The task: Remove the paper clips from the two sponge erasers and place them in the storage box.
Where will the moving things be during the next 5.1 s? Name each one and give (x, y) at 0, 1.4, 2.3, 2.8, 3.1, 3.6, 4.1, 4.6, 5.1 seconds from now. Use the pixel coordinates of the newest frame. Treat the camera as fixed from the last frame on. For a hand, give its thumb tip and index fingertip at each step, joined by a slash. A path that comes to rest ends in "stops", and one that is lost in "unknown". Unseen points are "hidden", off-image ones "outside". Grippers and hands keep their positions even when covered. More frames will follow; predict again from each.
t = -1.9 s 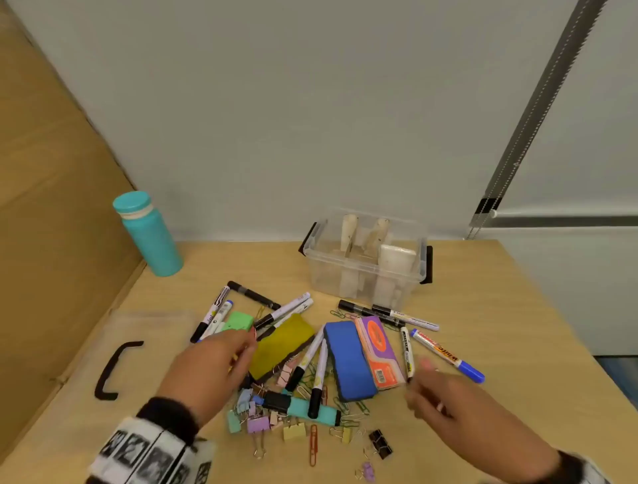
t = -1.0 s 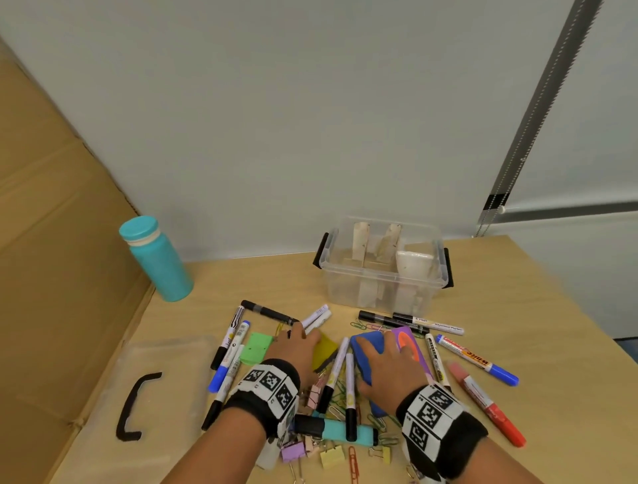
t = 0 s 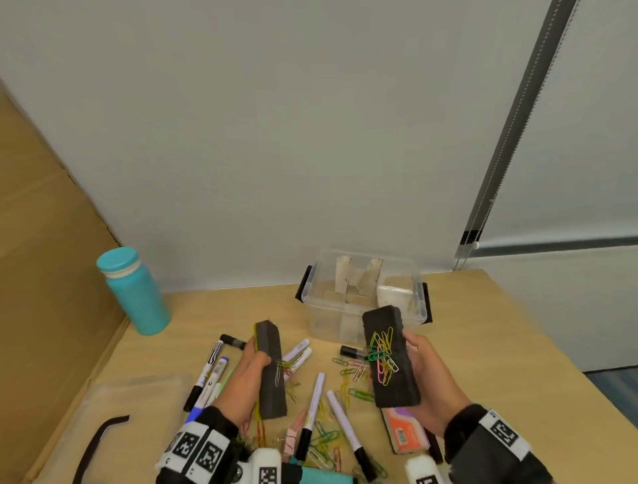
yellow sponge eraser: (269, 368) (296, 339) (282, 344) (305, 349) (299, 352) (290, 361) (306, 359) (303, 361) (280, 360)
blue sponge eraser: (390, 356) (372, 401) (365, 409) (334, 402) (334, 410) (356, 375) (343, 369) (330, 368) (308, 364)
bunch of colored paper clips: (382, 356) hidden hidden hidden hidden (344, 374) (344, 367) (338, 361) (314, 360)
left hand: (267, 355)/(274, 331) (284, 324)/(307, 322) (269, 330)/(292, 327) (297, 342)/(312, 335) (294, 337)/(298, 318) (298, 347)/(299, 336) (317, 350)/(316, 332) (318, 342)/(326, 336) (289, 340)/(304, 337)
right hand: (400, 335)/(372, 344) (351, 392)/(335, 380) (338, 393)/(330, 383) (313, 385)/(307, 363) (317, 388)/(322, 374) (355, 339)/(348, 341) (352, 333)/(332, 327) (335, 333)/(320, 321) (341, 375)/(338, 376)

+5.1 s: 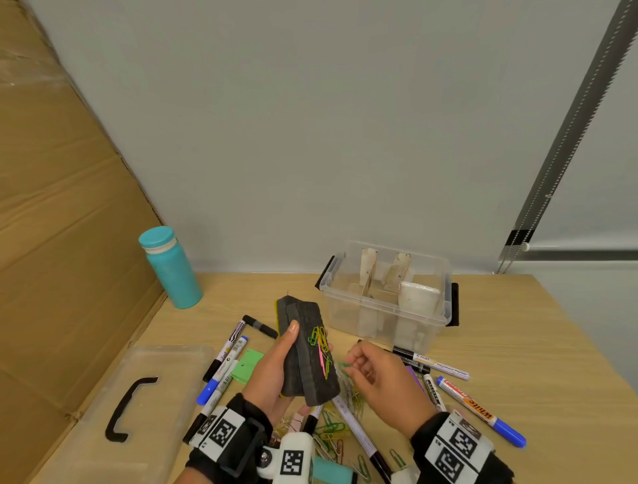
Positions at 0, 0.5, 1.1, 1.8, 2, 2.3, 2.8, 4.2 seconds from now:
yellow sponge eraser: (287, 345) (293, 350) (293, 347) (288, 354) (299, 357) (299, 358) (279, 357) (261, 342)
blue sponge eraser: (314, 352) (318, 357) (320, 355) (313, 363) (323, 364) (324, 366) (300, 358) (282, 340)
purple and orange eraser: (414, 379) (414, 379) (414, 379) (414, 379) (414, 379) (414, 379) (414, 418) (386, 259)
left hand: (298, 326)/(315, 326) (307, 330)/(322, 332) (306, 327)/(322, 328) (302, 335)/(319, 332) (314, 337)/(328, 335) (321, 345)/(328, 336) (298, 347)/(300, 334) (279, 328)/(286, 320)
right hand: (349, 368)/(345, 368) (321, 364)/(325, 357) (347, 362)/(343, 355) (362, 378)/(358, 384) (329, 356)/(329, 348) (330, 356)/(330, 354) (392, 373)/(387, 371) (402, 253)/(403, 239)

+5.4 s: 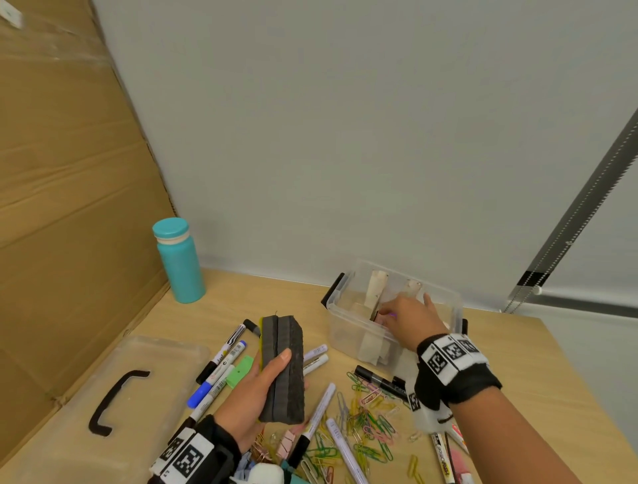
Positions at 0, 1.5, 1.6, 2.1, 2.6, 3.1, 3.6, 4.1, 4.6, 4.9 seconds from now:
yellow sponge eraser: (269, 368) (292, 359) (289, 359) (288, 363) (286, 363) (282, 365) (347, 340) (396, 285) (391, 304) (393, 306)
blue sponge eraser: (289, 369) (409, 307) (398, 308) (389, 318) (393, 311) (385, 314) (399, 320) hidden hidden hidden
left hand: (290, 355)/(292, 344) (302, 354)/(297, 341) (300, 355)/(293, 341) (297, 358)/(291, 343) (293, 359)/(288, 340) (289, 359)/(288, 345) (346, 340)/(363, 327) (406, 302)/(394, 290) (423, 318)/(393, 309) (418, 318)/(407, 306)
right hand: (386, 312)/(376, 315) (406, 291)/(418, 291) (404, 288)/(413, 289) (389, 294)/(398, 295) (404, 311)/(389, 301) (395, 315)/(396, 312) (442, 338)/(458, 314) (446, 343)/(465, 316) stops

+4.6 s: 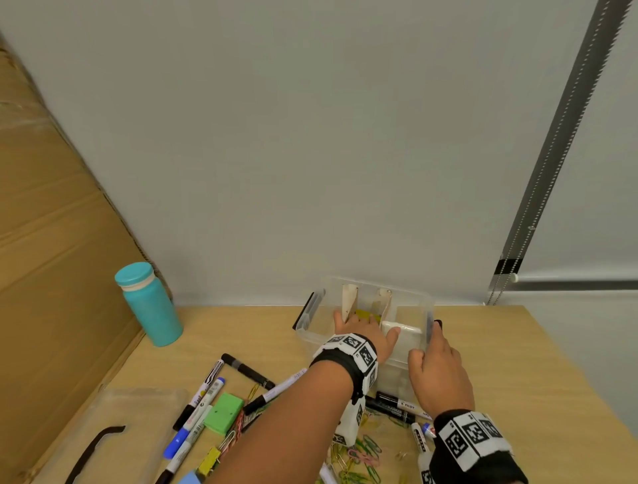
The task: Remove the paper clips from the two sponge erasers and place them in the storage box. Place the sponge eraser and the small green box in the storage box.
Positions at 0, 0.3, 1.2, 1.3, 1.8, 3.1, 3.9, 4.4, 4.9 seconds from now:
yellow sponge eraser: (366, 316) (364, 319) (361, 329) (361, 329) (361, 329) (361, 329) (361, 329) (361, 329) hidden
small green box: (223, 413) (223, 413) (223, 413) (223, 413) (229, 407) (214, 395) (260, 395) (365, 313) (367, 316)
small blue box: hidden hidden outside outside outside (357, 332) (358, 336) stops
left hand: (395, 327)/(368, 321) (387, 329)/(378, 317) (200, 433)/(217, 391) (199, 434)/(217, 394) (205, 428)/(231, 384) (217, 415)/(211, 370) (270, 420)/(260, 369) (328, 335)/(323, 293) (322, 330)/(313, 303)
right hand: (420, 350)/(433, 319) (419, 349)/(435, 320) (412, 349)/(432, 320) (386, 361)/(396, 326) outside (354, 333)/(358, 322) (325, 364)/(314, 352) (362, 312)/(359, 298) (366, 316)/(368, 302)

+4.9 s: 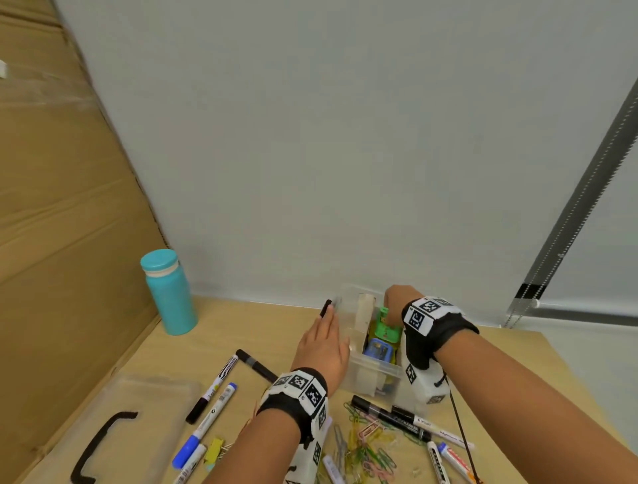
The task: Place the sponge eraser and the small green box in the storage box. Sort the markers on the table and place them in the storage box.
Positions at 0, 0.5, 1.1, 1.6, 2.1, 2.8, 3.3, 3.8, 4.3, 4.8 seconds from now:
blue-capped marker with orange label: (457, 463) (457, 463) (457, 463) (464, 462) (443, 454) (435, 416) (404, 396) (358, 283) (352, 332) (336, 350)
black-capped marker with yellow label: (438, 464) (438, 464) (438, 464) (438, 464) outside (439, 464) (393, 439) (349, 315) (347, 335) (345, 360)
black marker: (257, 366) (257, 366) (257, 366) (266, 374) (266, 367) (287, 377) (269, 388) (240, 394) (251, 388) (286, 355)
white marker with black cap: (291, 395) (291, 395) (291, 395) (291, 395) (291, 395) (301, 390) (283, 382) (260, 376) (268, 369) (307, 335)
left hand: (345, 336)/(336, 308) (346, 337)/(337, 311) (274, 352)/(284, 328) (257, 381)/(279, 365) (262, 380)/(277, 371) (291, 383)/(285, 382) (271, 400)/(263, 396) (242, 402)/(242, 403) (253, 394)/(251, 400) (293, 361)/(290, 373)
right hand: (386, 326)/(389, 313) (391, 327)/(386, 315) (449, 377)/(444, 379) (471, 477)/(471, 464) (432, 466)/(442, 463) (420, 430)/(419, 422) (386, 406)/(375, 392) (348, 296)/(353, 303) (351, 310)/(357, 308) (425, 348)/(449, 329)

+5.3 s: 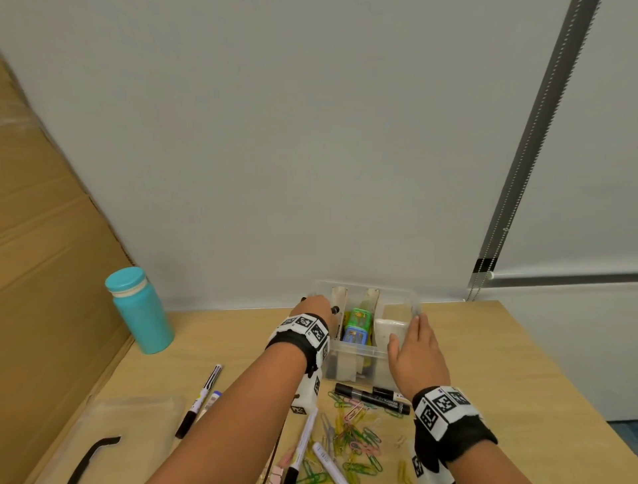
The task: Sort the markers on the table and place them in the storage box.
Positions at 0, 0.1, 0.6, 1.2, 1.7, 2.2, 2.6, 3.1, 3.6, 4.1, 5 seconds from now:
black marker: (334, 310) (337, 312) (331, 334) (331, 334) (331, 334) (331, 334) hidden hidden hidden hidden hidden
white marker with black cap: (279, 407) (279, 407) (279, 407) (292, 389) (309, 423) (301, 416) (279, 402) (294, 349) (307, 340) (319, 332) (319, 332)
white marker with black cap: (301, 445) (301, 445) (301, 445) (301, 445) (304, 443) (297, 431) (278, 413) (291, 359) (312, 346) (332, 334) (332, 334)
white marker with black cap: (331, 466) (331, 466) (331, 466) (331, 466) (331, 466) (331, 466) (331, 466) (331, 466) (331, 466) (331, 466) (353, 481)
black marker: (372, 398) (372, 398) (372, 398) (372, 398) (362, 399) (371, 377) (328, 303) (319, 332) hidden hidden hidden
red marker: outside outside outside outside outside outside outside hidden hidden hidden (451, 441)
left hand: (332, 312)/(321, 312) (332, 310)/(321, 310) (278, 368)/(285, 363) (286, 412)/(281, 395) (307, 456)/(297, 430) (297, 440)/(288, 432) (274, 423)/(270, 423) (286, 372)/(291, 351) (323, 314)/(316, 305) (335, 387)/(343, 380) (338, 463)/(346, 457)
right hand: (393, 334)/(418, 315) (393, 334)/(417, 315) (393, 336)/(415, 318) (439, 357)/(441, 346) (392, 413)/(381, 386) (370, 368)/(371, 363) (328, 283)/(333, 286) (405, 343)/(423, 322) (406, 348)/(415, 324) (407, 348)/(416, 323) (439, 422)/(441, 415)

